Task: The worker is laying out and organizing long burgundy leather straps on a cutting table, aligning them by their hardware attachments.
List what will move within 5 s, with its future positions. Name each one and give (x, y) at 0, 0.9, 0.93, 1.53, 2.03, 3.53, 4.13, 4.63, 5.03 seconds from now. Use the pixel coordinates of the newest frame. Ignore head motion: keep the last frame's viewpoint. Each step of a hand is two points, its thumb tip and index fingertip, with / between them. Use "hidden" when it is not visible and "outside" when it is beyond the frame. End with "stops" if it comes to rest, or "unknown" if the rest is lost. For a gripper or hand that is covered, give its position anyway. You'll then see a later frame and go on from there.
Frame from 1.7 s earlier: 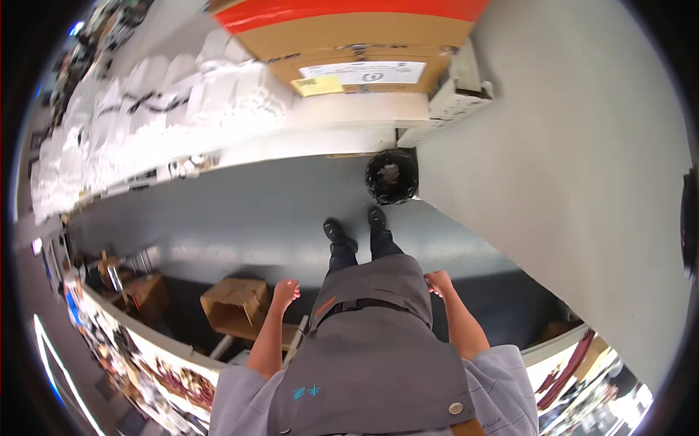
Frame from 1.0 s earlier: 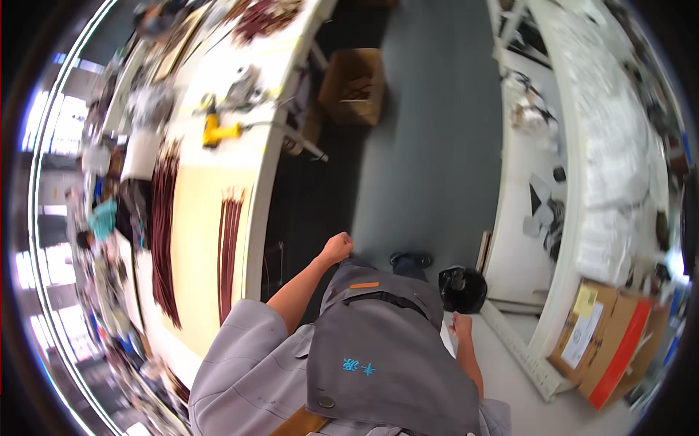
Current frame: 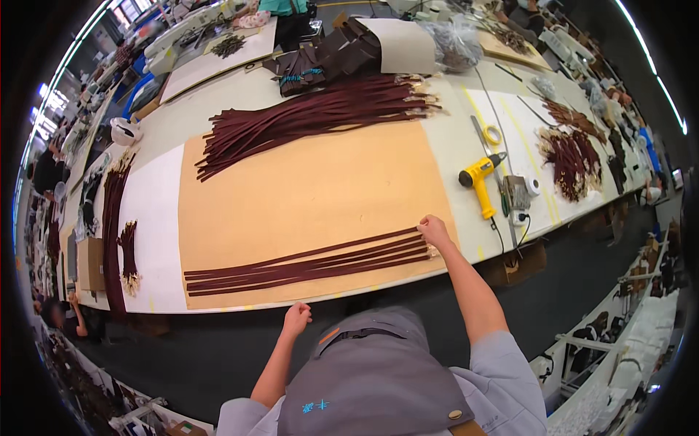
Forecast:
burgundy leather strap with gold clasp: hidden (326, 152) (327, 151) (328, 186) (288, 244) (299, 247) (314, 270) (333, 271) (325, 271)
left hand: (308, 310)/(309, 309) (319, 298)/(318, 298) (321, 295)/(320, 295) (342, 181)/(347, 182) (162, 205)/(169, 202) (186, 242)/(189, 243) (212, 260)/(213, 262) (222, 264)/(215, 265) (236, 267)/(225, 265)
right hand: (422, 226)/(423, 226) (403, 128)/(401, 127) (403, 130)/(402, 128) (380, 234)/(381, 242) (426, 234)/(425, 241) (425, 218)/(424, 216) (428, 226)/(429, 223) stops

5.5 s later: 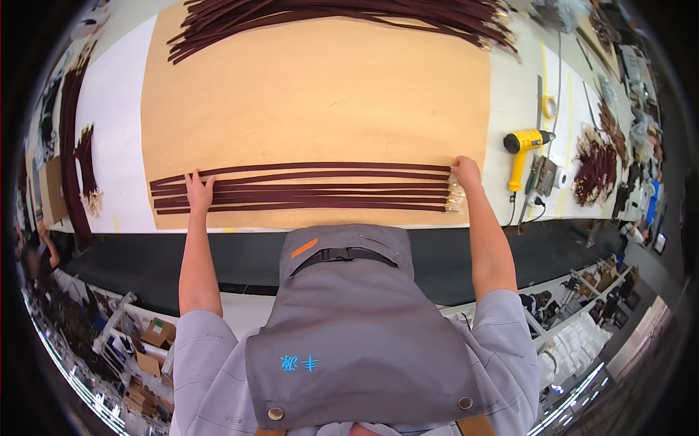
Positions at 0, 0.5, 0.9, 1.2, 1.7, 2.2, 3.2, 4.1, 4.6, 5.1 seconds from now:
burgundy leather strap with gold clasp: hidden hidden (346, 21) (345, 25) (310, 62) (296, 139) (302, 157) (311, 159) stops
burgundy leather strap with gold clasp: hidden hidden hidden (305, 87) (305, 87) (305, 87) (305, 87) (305, 87) (319, 92) (298, 93)
left hand: (212, 176)/(194, 168) (249, 147)/(239, 139) (306, 135)/(294, 128) (303, 134)/(292, 128) (234, 34)/(251, 31) (160, 137)/(168, 133) (222, 161)/(206, 157) (221, 167)/(205, 158) (232, 149)/(227, 142) (308, 91)/(320, 90)
right hand: (454, 169)/(456, 168) (462, 125)/(461, 119) (424, 43)/(424, 29) (394, 61)/(395, 58) (438, 141)/(441, 151) (457, 165)/(459, 170) (458, 166)/(460, 163) (457, 164)/(456, 160) (440, 130)/(439, 127) (399, 169)/(399, 174)

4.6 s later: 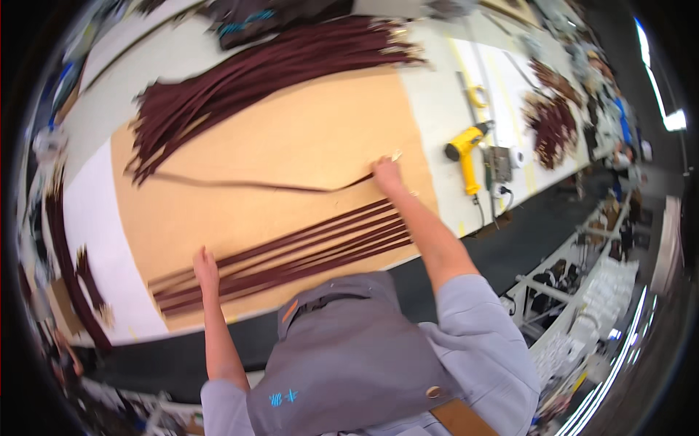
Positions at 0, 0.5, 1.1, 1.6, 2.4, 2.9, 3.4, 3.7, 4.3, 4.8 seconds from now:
burgundy leather strap with gold clasp: (257, 185) (239, 196) (256, 226) (273, 240) (263, 242) (259, 243) (249, 248) stops
left hand: (207, 257)/(201, 251) (241, 195)/(250, 191) (137, 270)/(140, 267) (157, 283)/(160, 284) (275, 249)/(266, 233) (285, 227)/(282, 228) (243, 247)/(232, 248) (209, 263)/(192, 268) (246, 226)/(232, 225) (268, 229)/(250, 226)
right hand: (374, 172)/(372, 169) (341, 229)/(344, 233) (392, 195)/(394, 195) (385, 190)/(382, 188) (393, 190)/(393, 187) (390, 188)/(390, 186) (398, 186)/(399, 184) (396, 185)/(398, 182) (368, 137)/(369, 128) (340, 77)/(339, 71)

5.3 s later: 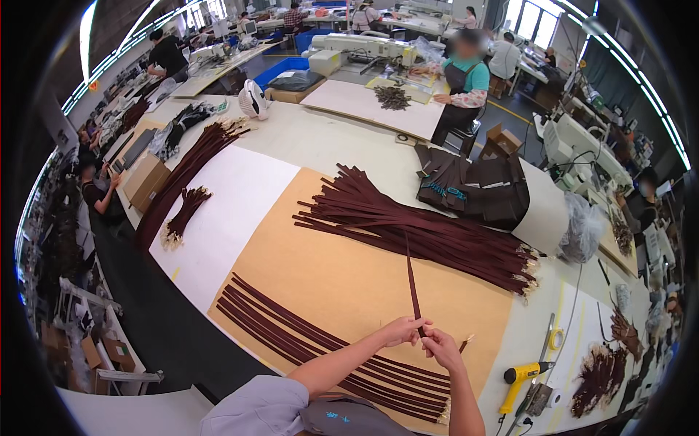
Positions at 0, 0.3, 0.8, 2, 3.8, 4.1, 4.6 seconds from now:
burgundy leather strap with gold clasp: (412, 281) (356, 281) (324, 336) (347, 332) (351, 338) stops
burgundy leather strap with gold clasp: hidden hidden hidden hidden (404, 257) (405, 262) (380, 309)
left hand: (420, 319)/(423, 327) (348, 260)/(355, 265) (240, 268)/(247, 270) (255, 286)/(252, 288) (346, 327)/(338, 314) (344, 332)/(337, 318) (395, 329)/(394, 335)
right hand: (427, 338)/(425, 339) (445, 367)/(443, 372) (453, 389)/(453, 393) (459, 373)/(459, 371) (474, 298)/(477, 289) (468, 287)/(469, 283) (403, 341)/(404, 343)

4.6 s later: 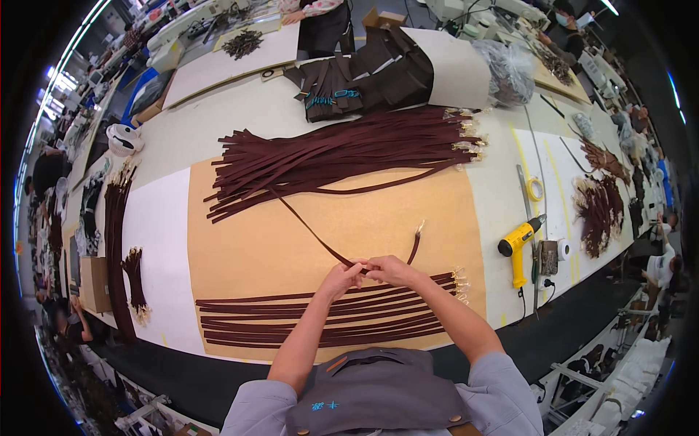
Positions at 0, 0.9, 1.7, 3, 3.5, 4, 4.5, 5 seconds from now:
burgundy leather strap with gold clasp: (331, 251) (307, 281) (315, 289) (324, 291) stops
burgundy leather strap with gold clasp: (344, 192) (344, 192) (344, 192) (344, 192) (344, 192) (347, 235) (357, 281) (353, 279)
left hand: (356, 264)/(359, 268) (192, 284)/(198, 279) (213, 295)/(216, 295) (253, 304)/(240, 294) (306, 289)/(293, 267) (306, 289)/(294, 267) (354, 286)/(350, 277) (356, 284)/(356, 280)
right hand: (369, 273)/(373, 273) (460, 271)/(459, 269) (450, 267)/(449, 262) (453, 265)/(452, 261) (406, 214)/(403, 205) (380, 221)/(377, 218) (384, 258)/(382, 256) (391, 242)/(399, 246)

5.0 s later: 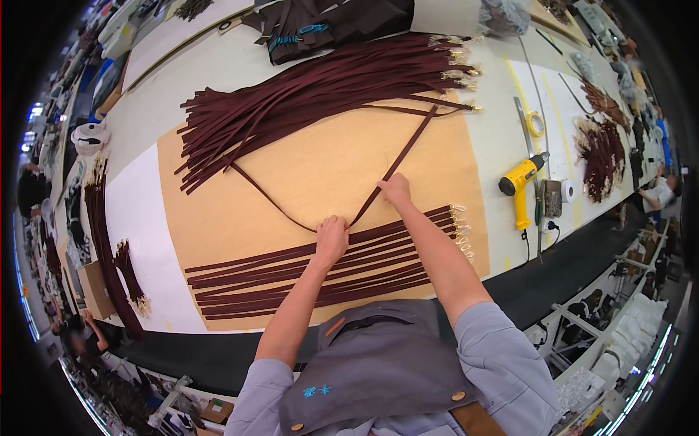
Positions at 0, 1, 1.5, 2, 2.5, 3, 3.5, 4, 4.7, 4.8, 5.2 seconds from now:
burgundy leather strap with gold clasp: (341, 229) (316, 217) (301, 201) (266, 190) (305, 232) (307, 233) (313, 235) (313, 233) (296, 234) (296, 234) (309, 237)
left hand: (346, 232)/(345, 228) (321, 213)/(321, 211) (320, 199)/(317, 188) (189, 239)/(189, 228) (203, 265)/(204, 268) (222, 257)/(224, 256) (274, 242)/(265, 245) (278, 244)/(269, 244) (279, 252)/(262, 244) (278, 251)/(261, 242) (267, 258)/(251, 251)
right hand: (380, 182)/(388, 186) (469, 270)/(477, 277) (398, 221)/(404, 199) (411, 158)/(413, 157) (457, 201)/(457, 208) (442, 195)/(441, 192) (400, 207)/(402, 203) (482, 280)/(487, 275) (419, 215)/(413, 197) (422, 213)/(417, 196) (406, 235)/(402, 222)

